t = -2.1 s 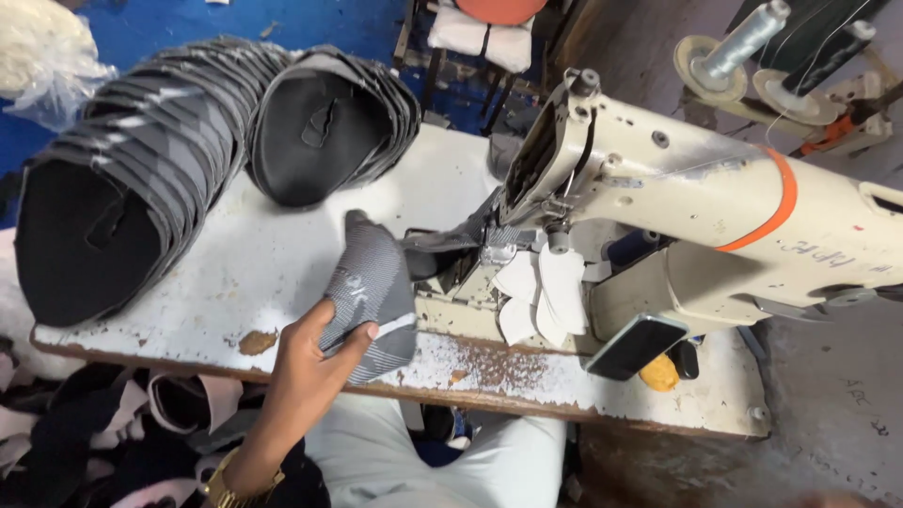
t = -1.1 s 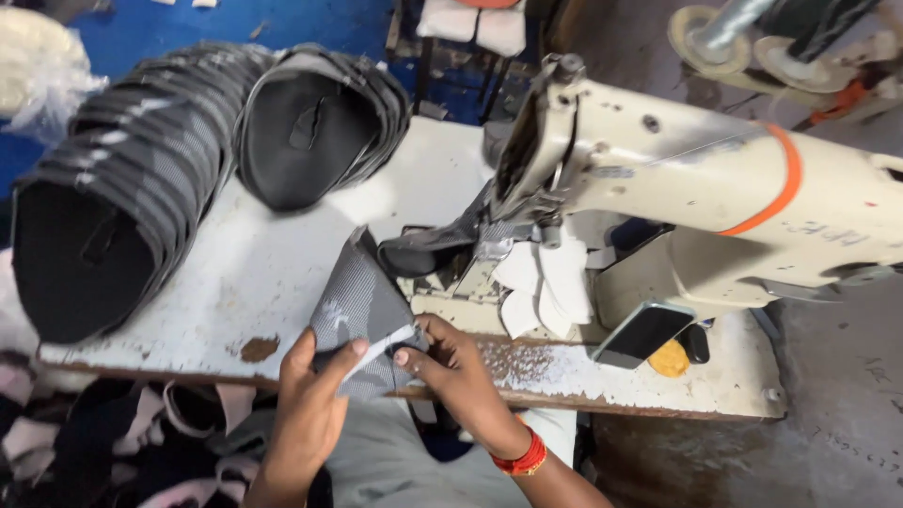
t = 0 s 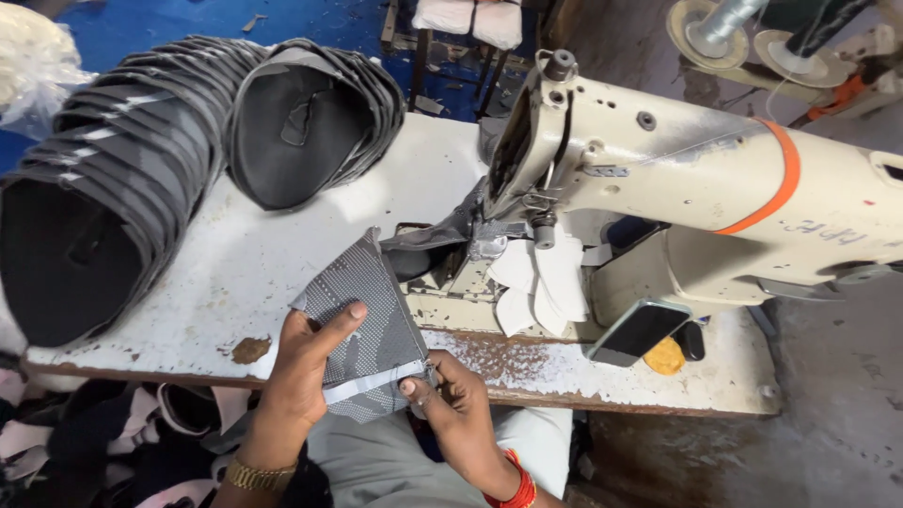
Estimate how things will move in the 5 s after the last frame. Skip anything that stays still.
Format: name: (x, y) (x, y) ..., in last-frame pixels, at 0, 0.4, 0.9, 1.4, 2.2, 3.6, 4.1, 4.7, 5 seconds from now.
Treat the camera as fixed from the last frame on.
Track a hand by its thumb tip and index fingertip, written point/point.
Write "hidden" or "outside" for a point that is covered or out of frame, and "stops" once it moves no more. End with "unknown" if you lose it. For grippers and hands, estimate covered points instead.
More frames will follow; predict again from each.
grey knit shoe upper: (437, 243) (437, 243) hidden hidden (523, 72) hidden hidden hidden hidden
grey knit shoe upper: (361, 332) (440, 298) (441, 280) (432, 239) (439, 255) (437, 271) (432, 265) (453, 226) (453, 225)
left hand: (359, 308)/(361, 291) (455, 279)/(449, 265) (460, 253)/(454, 230) (452, 215)/(462, 213) (457, 224)/(450, 231) (458, 301)/(446, 241) (451, 264)/(436, 205) (489, 197)/(498, 124) (455, 189)/(441, 141)
right hand: (407, 384)/(406, 375) (479, 346)/(474, 338) (465, 330)/(464, 322) (461, 288)/(456, 279) (566, 125)/(594, 85) (467, 335)/(470, 313) (467, 304)/(468, 282) (544, 279)/(560, 266) (549, 280)/(572, 270)

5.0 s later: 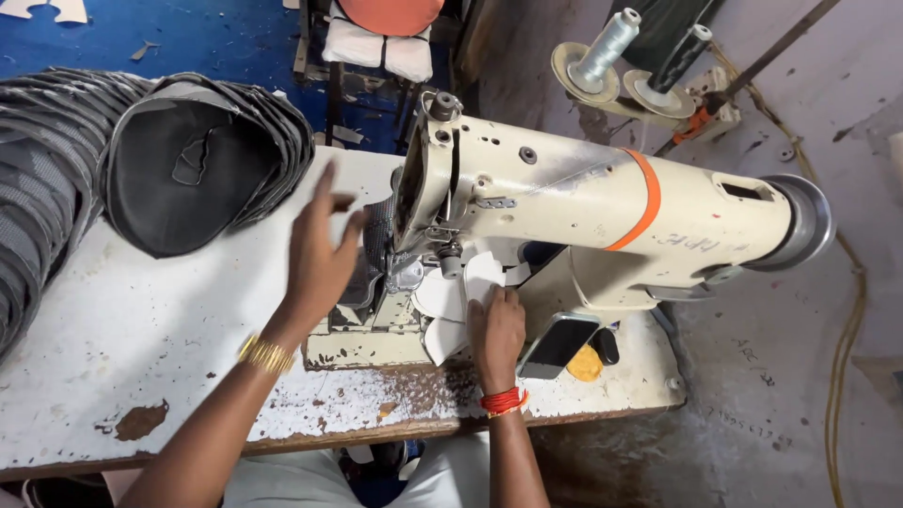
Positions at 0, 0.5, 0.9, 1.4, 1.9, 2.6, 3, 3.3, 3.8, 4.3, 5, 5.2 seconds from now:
grey knit shoe upper: hidden outside outside outside (248, 364) (295, 370) (288, 361) (300, 357) (324, 356) (385, 315) (355, 286) (359, 272)
white heel stiffener piece: (484, 279) (472, 339) (431, 373) (348, 431) (278, 428) (364, 323) (313, 320) hidden hidden hidden hidden hidden
left hand: (365, 224)/(345, 177) outside outside (118, 345)/(104, 345) (189, 448)/(190, 423) (286, 374)/(295, 353) (280, 368)/(290, 345) (290, 363)/(300, 339) (331, 322)/(334, 303) (389, 281)/(384, 251) (377, 254)/(382, 243) (377, 251)/(385, 242)
right hand: (474, 303)/(495, 290) (476, 370)/(462, 344) (422, 401)/(420, 384) (381, 436)/(384, 422) (304, 433)/(306, 430) (390, 341)/(391, 303) (343, 383)/(335, 334) (337, 398)/(339, 333) (366, 396)/(376, 335) (409, 351)/(417, 299) (432, 272)/(445, 243) (436, 253)/(443, 232)

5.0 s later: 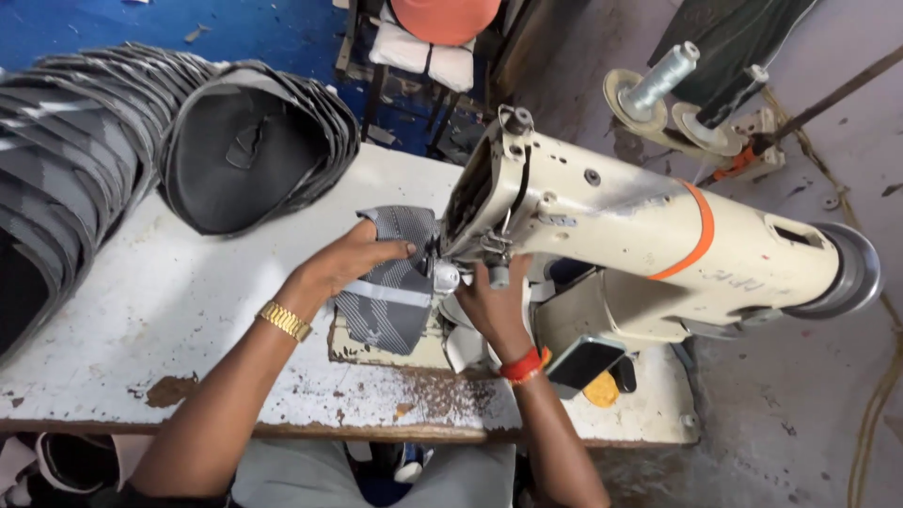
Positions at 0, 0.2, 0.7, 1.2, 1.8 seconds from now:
grey knit shoe upper: (392, 279) (397, 266) (390, 277) (389, 312) (371, 288)
left hand: (412, 251)/(416, 241) (412, 248)/(419, 240) (396, 301)/(369, 255) (408, 353)/(398, 284) (391, 297)/(372, 234)
right hand: (461, 276)/(478, 249) (464, 258)/(473, 238) (436, 330)/(435, 321) (412, 383)/(415, 366) (407, 337)/(408, 320)

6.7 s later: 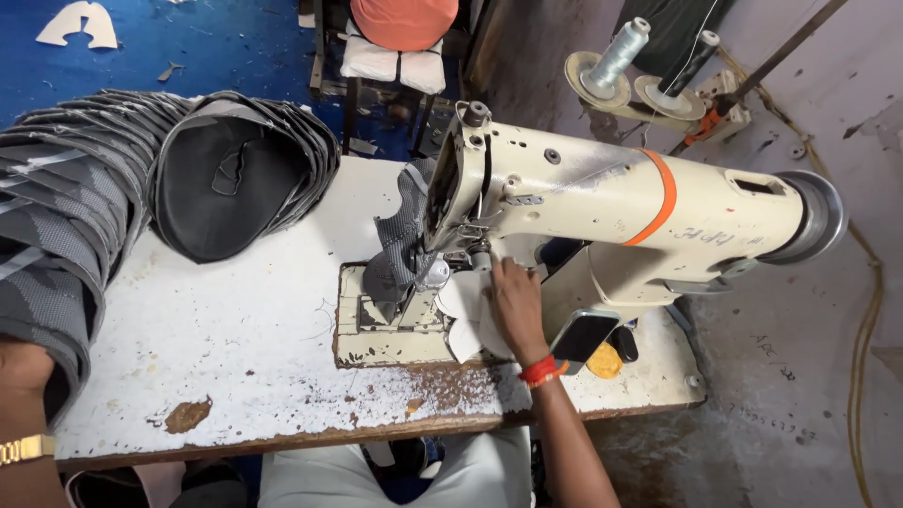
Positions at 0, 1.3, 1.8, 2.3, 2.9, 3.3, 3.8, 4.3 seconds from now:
grey knit shoe upper: (42, 325) (290, 353) (311, 368) (326, 361) (331, 354) (343, 365) (414, 324) (392, 293)
white heel stiffener piece: (494, 310) (309, 468) (344, 455) (368, 324) hidden hidden hidden hidden
left hand: (56, 440)/(56, 402) (269, 446)/(284, 430) (267, 394)/(285, 373) (329, 377)/(324, 346) (340, 368)/(335, 338) (343, 331)/(352, 324) (422, 294)/(405, 270) (415, 259)/(406, 244)
right hand: (487, 294)/(495, 259) (341, 453)/(328, 447) (366, 447)/(367, 447) (396, 360)/(392, 311) (373, 399)/(374, 340) (390, 418)/(392, 359) (457, 361)/(453, 314) (421, 335)/(435, 291)

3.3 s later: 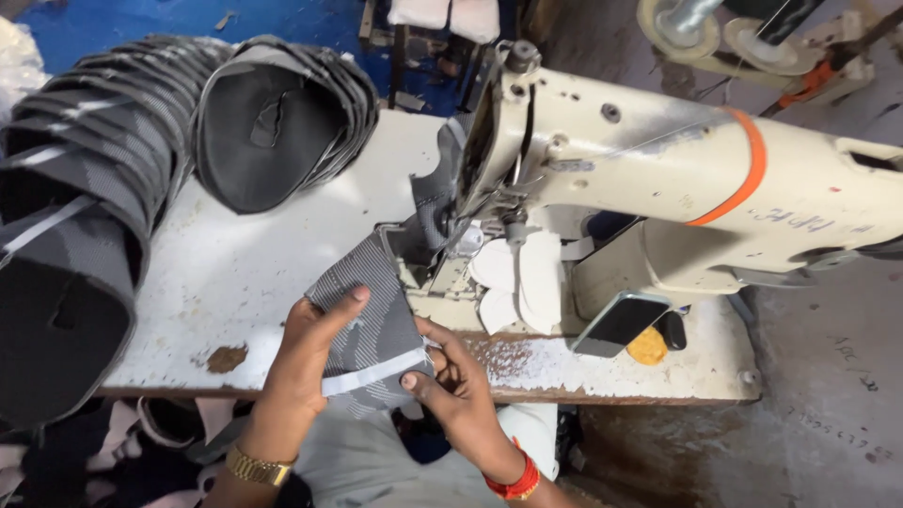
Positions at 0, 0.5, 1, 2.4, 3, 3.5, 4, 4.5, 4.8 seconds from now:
grey knit shoe upper: (367, 325) (442, 290) (421, 256) (420, 248) (418, 264) (426, 238) (428, 205) stops
grey knit shoe upper: (63, 317) (63, 317) (63, 317) (63, 317) (63, 317) (63, 317) (38, 311) (14, 305) (35, 300)
white heel stiffener piece: (540, 279) (540, 279) (540, 279) (540, 279) (540, 279) (540, 279) (540, 279) (524, 264) (523, 265)
left hand: (360, 292)/(372, 285) (447, 260)/(431, 234) (442, 223)/(436, 207) (417, 265)/(385, 225) (428, 294)/(422, 234) (441, 204)/(420, 159) (445, 179)/(407, 110) (5, 256)/outside (59, 211)/(34, 203)
right hand: (404, 383)/(411, 325) (478, 332)/(479, 284) (442, 302)/(461, 258) (450, 332)/(452, 313) (438, 342)/(447, 314) (459, 281)/(468, 256) (522, 279)/(552, 263) (516, 284)/(534, 278) (512, 291)/(534, 272)

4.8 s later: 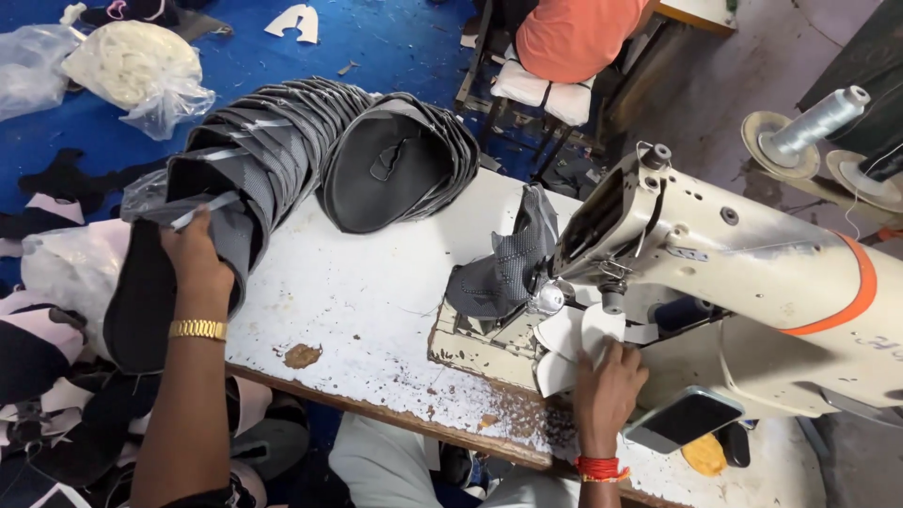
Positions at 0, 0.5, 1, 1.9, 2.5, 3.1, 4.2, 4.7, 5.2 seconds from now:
grey knit shoe upper: (508, 265) (508, 265) (508, 265) (508, 265) (508, 265) (508, 265) hidden hidden (598, 156)
grey knit shoe upper: (176, 275) (330, 274) (391, 328) (437, 332) (463, 342) (480, 342) (510, 305) (511, 288) (510, 287)
white heel stiffener piece: (602, 332) (648, 323) (600, 355) (514, 408) (591, 325) hidden hidden hidden hidden
left hand: (209, 204)/(190, 194) (356, 295)/(337, 261) (393, 406)/(416, 369) (416, 344)/(409, 342) (443, 348)/(448, 339) (460, 336)/(466, 324) (530, 276)/(525, 257) (530, 260)/(527, 263) (535, 266)/(522, 273)
right hand: (582, 354)/(606, 340) (594, 347)/(629, 333) (567, 398)/(568, 366) (475, 424)/(466, 415) (505, 362)/(504, 320) (487, 392)/(498, 336) (511, 347)/(539, 308) (567, 308)/(593, 282) (615, 293)/(638, 263)

